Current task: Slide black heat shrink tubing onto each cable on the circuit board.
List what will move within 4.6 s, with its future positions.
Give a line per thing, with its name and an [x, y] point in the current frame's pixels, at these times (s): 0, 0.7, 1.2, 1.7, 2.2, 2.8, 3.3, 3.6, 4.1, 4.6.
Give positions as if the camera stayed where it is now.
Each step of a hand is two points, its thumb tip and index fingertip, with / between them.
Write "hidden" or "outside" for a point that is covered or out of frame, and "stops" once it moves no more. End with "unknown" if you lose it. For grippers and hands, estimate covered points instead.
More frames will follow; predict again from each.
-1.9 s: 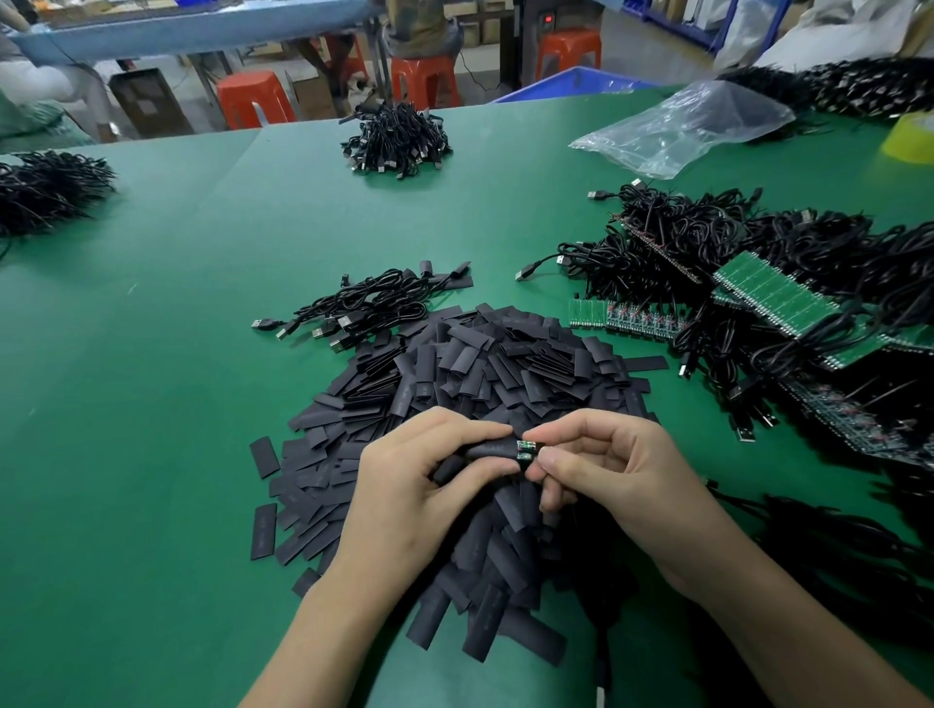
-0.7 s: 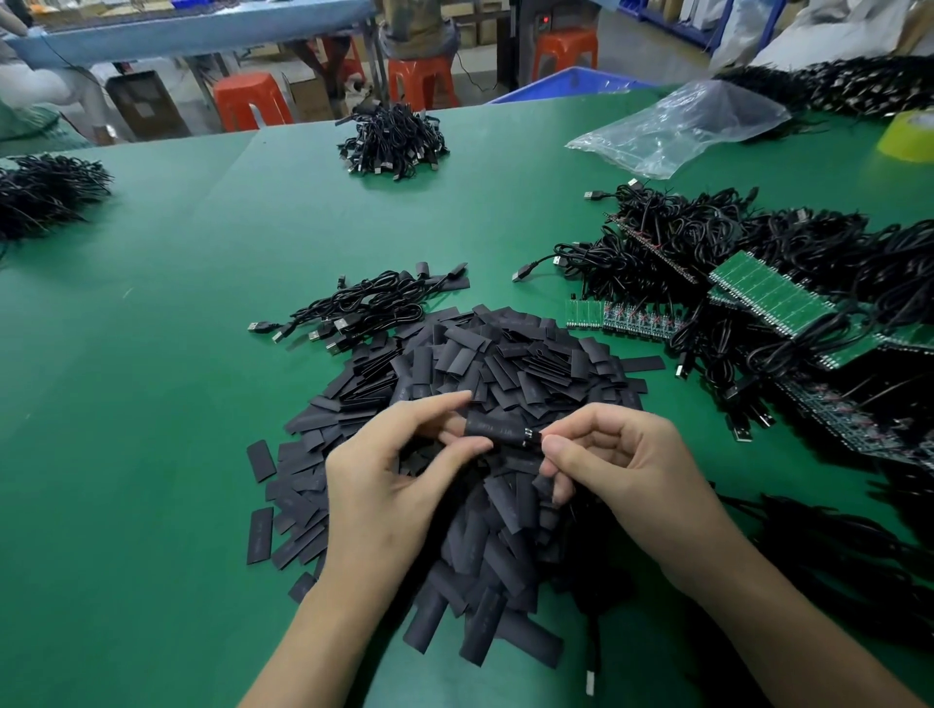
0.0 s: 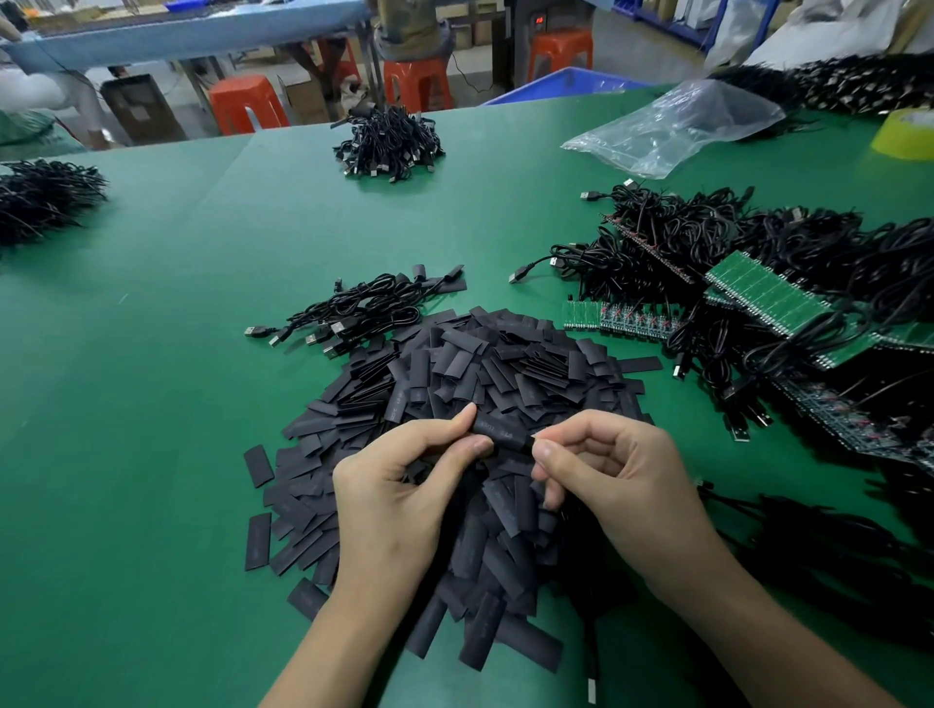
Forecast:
black USB cable with small circuit board: [590, 562] [586, 558] [588, 569] [588, 573] [588, 572] [589, 567] [589, 563] [589, 562] [615, 506] [568, 483]
black heat shrink tube: [502, 429] [502, 427] [498, 457] [495, 464] [498, 477] [502, 436] [503, 430] [505, 426] [583, 351] [583, 322]
left hand: [478, 442]/[470, 413] [480, 433]/[472, 411] [501, 461]/[495, 432] [503, 463]/[504, 446] [516, 476]/[516, 456] [478, 442]/[462, 415] [476, 439]/[474, 417] [480, 438]/[471, 402] [606, 490]/[594, 504] [579, 473]/[571, 453]
right hand: [535, 448]/[532, 448] [533, 446]/[533, 443] [530, 455]/[526, 458] [523, 464]/[523, 470] [524, 454]/[530, 482] [532, 452]/[529, 455] [533, 448]/[533, 455] [532, 441]/[535, 452] [607, 393]/[598, 385] [629, 382]/[606, 373]

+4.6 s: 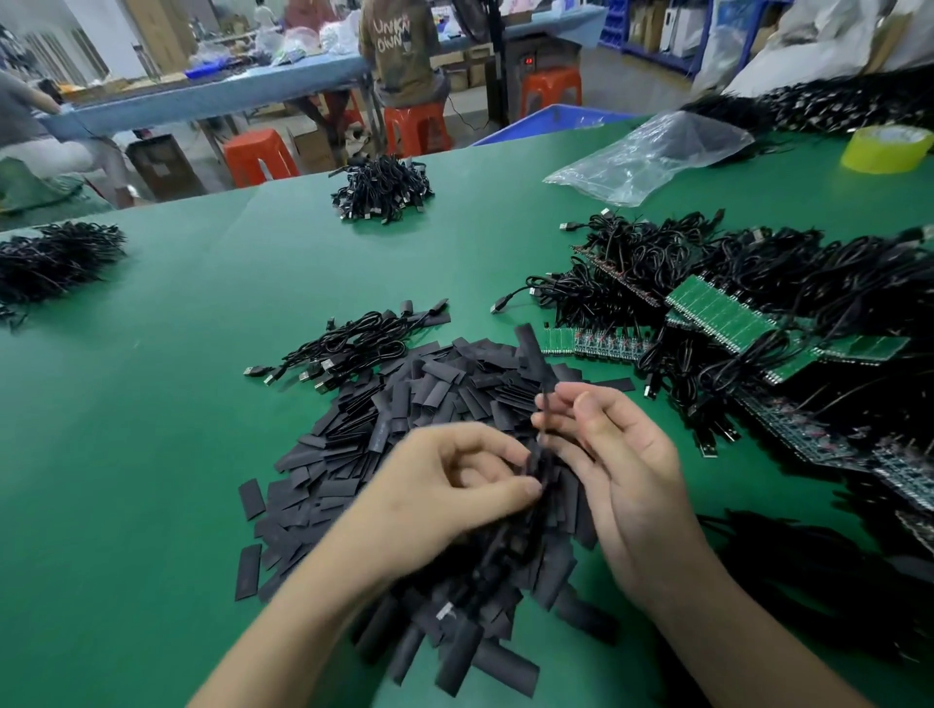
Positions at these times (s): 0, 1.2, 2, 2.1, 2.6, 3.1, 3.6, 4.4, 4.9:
black USB cable with small circuit board: [522, 504] [364, 334] stops
black heat shrink tube: [531, 352] [415, 296] stops
green circuit board strip with black cables: hidden [637, 512] [708, 494] [725, 514] [485, 461] [474, 461] [479, 472] [438, 474] [482, 473]
left hand: [536, 494]/[529, 475] [630, 521]/[598, 504] [548, 460]/[581, 456] [521, 447]/[575, 459] [449, 464]/[478, 475] [464, 473]/[467, 467] [468, 488]/[474, 483] [445, 482]/[446, 481] [484, 572]/[427, 543]
right hand: [578, 406]/[559, 398] [598, 443]/[622, 456] [779, 431]/[733, 483] [775, 422]/[687, 472] [504, 438]/[489, 454] [481, 467]/[481, 466] [487, 476]/[475, 479] [461, 494]/[457, 507] [556, 406]/[546, 451]

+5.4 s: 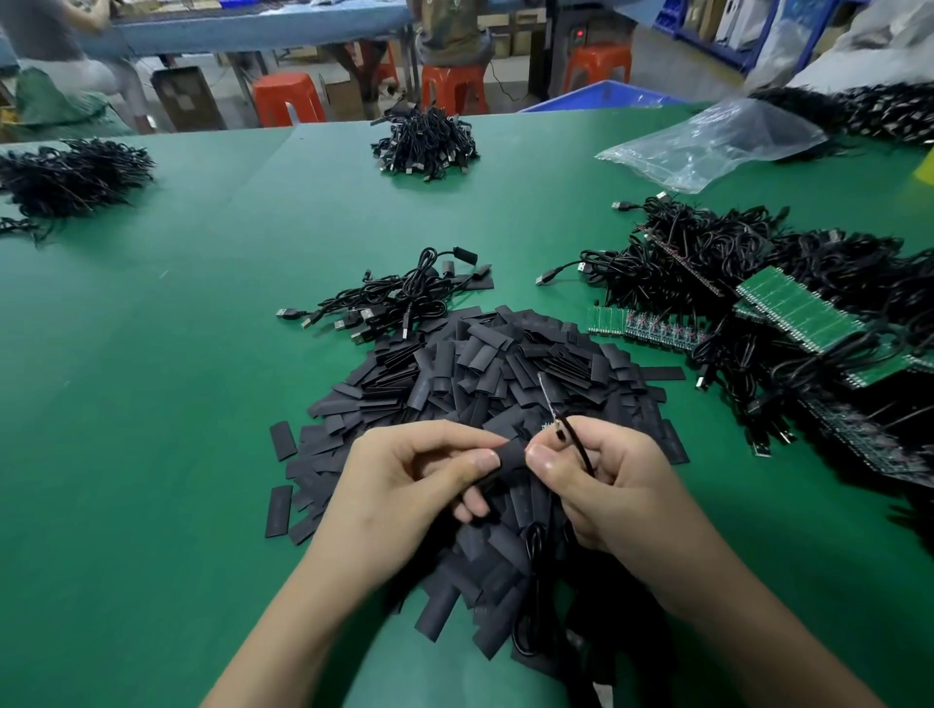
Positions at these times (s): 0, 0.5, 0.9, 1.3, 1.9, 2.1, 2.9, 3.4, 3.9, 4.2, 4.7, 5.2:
black USB cable with small circuit board: [587, 467] [667, 459] [618, 553] [614, 560] stops
black heat shrink tube: [506, 457] [484, 445] [491, 450] [488, 456] [488, 465] [493, 470] [504, 466] [508, 465] [513, 463] [515, 469] [518, 468] [516, 431]
left hand: [492, 462]/[507, 445] [498, 455]/[495, 422] [499, 459]/[499, 433] [504, 465]/[500, 439] [505, 478]/[504, 445] [510, 483]/[512, 454] [511, 477]/[510, 451] [513, 473]/[509, 447] [515, 469]/[513, 448] [520, 477]/[519, 448] [522, 478]/[524, 450] [492, 444]/[483, 415]
right hand: [529, 453]/[535, 475] [662, 357]/[626, 417] [556, 451]/[616, 500] [549, 455]/[591, 519] [548, 460]/[590, 518] [547, 469]/[592, 523] [553, 461]/[563, 515] [541, 474]/[556, 502] [545, 465]/[549, 478] [543, 464]/[556, 493] [545, 466]/[555, 496] [545, 452]/[550, 475]

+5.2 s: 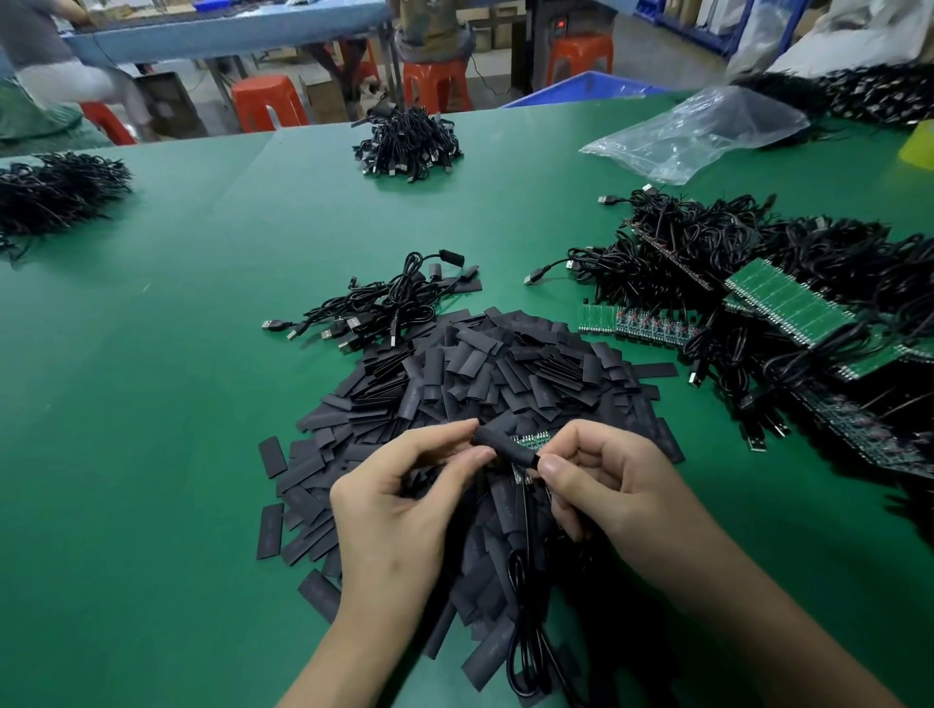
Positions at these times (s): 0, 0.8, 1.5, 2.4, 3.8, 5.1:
green circuit board strip with black cables: [531, 442] [531, 442] [531, 442] [538, 448] [564, 452] hidden
black USB cable with small circuit board: [604, 572] [625, 490] [397, 265] [409, 292] stops
black heat shrink tube: [505, 445] [637, 335] [445, 203] [458, 259] stops
black USB cable with small circuit board: hidden hidden hidden hidden [522, 578] [589, 563]
left hand: [483, 455]/[473, 426] [638, 501]/[625, 449] [410, 267]/[406, 241] [533, 472]/[519, 453] [523, 462]/[522, 447] [527, 463]/[509, 466]
right hand: [537, 460]/[543, 484] [632, 395]/[610, 346] [640, 385]/[620, 359] [552, 442]/[553, 448] [569, 433]/[560, 414] [545, 453]/[544, 491]

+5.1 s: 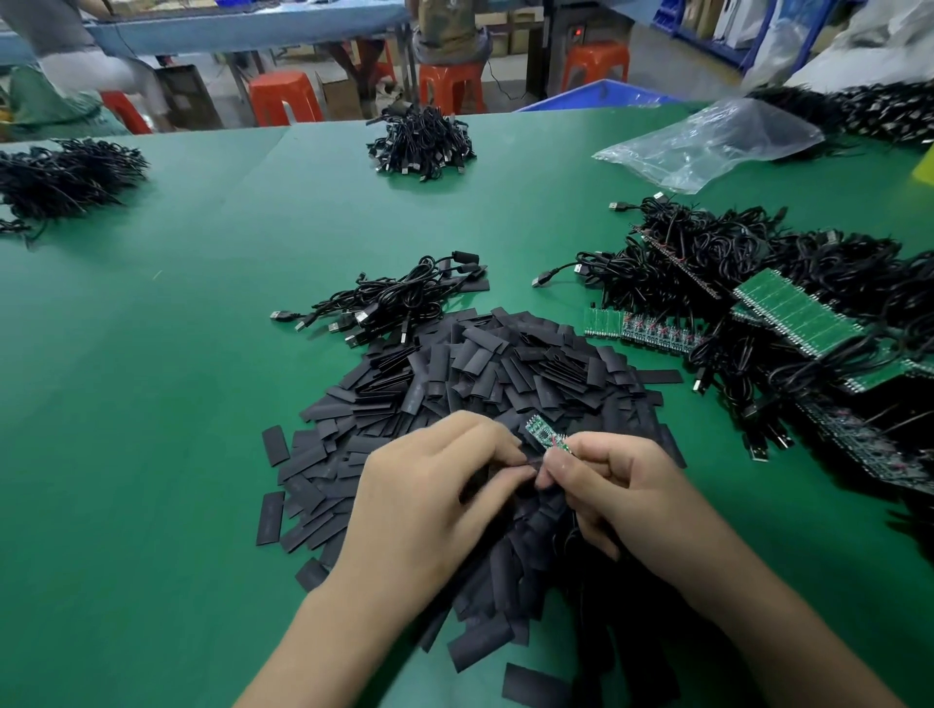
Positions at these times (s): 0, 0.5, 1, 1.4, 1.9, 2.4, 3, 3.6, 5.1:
black USB cable with small circuit board: [587, 562] [589, 561] [592, 566] [592, 570] [601, 586] [597, 575] [592, 571] [598, 574] [639, 486]
black heat shrink tube: [511, 464] [510, 441] [497, 439] [498, 448] [518, 480] [512, 467] [511, 461] [515, 466] [632, 349]
left hand: [529, 460]/[511, 463] [514, 453]/[513, 420] [498, 446]/[501, 422] [496, 455]/[501, 425] [516, 478]/[523, 449] [510, 472]/[512, 441] [510, 467]/[512, 440] [516, 468]/[515, 440] [639, 531]/[613, 496]
right hand: [547, 451]/[544, 489] [582, 419]/[551, 479] [558, 442]/[560, 514] [553, 452]/[561, 521] [540, 469]/[568, 534] [549, 468]/[546, 497] [544, 463]/[547, 485] [544, 472]/[548, 496] [635, 391]/[609, 390]

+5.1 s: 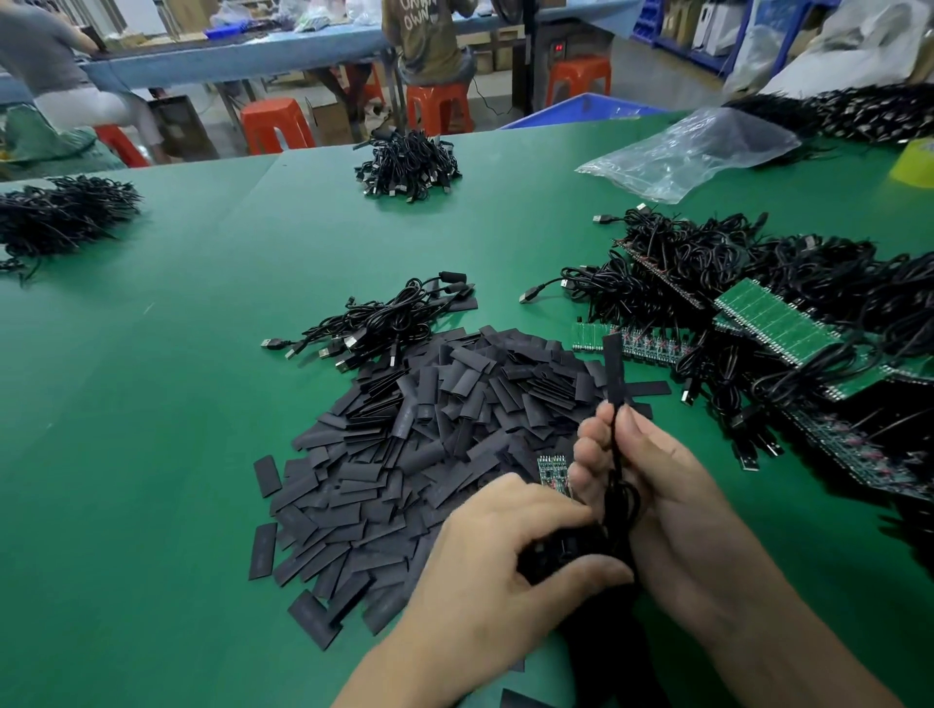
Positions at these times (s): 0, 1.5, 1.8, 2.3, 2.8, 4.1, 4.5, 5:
green circuit board strip with black cables: [553, 473] [560, 468] [545, 477] [534, 503] [533, 485] [528, 488] [508, 487] hidden
black USB cable with small circuit board: [619, 511] [405, 313] stops
black heat shrink tube: [614, 366] [445, 267] stops
black USB cable with small circuit board: hidden hidden hidden hidden hidden hidden [578, 586] [545, 560]
left hand: [626, 554]/[601, 516] [549, 473]/[544, 452] [548, 486]/[548, 484] [535, 500]/[535, 505] [539, 487]/[531, 485] [525, 479]/[534, 475] [510, 471]/[518, 471] [491, 456]/[489, 465]
right hand: [617, 410]/[591, 410] [563, 469]/[572, 463] [542, 477]/[550, 467] [545, 499]/[539, 490] [533, 469]/[534, 479] [530, 473]/[528, 487] [553, 454]/[556, 456] [536, 470]/[534, 506]

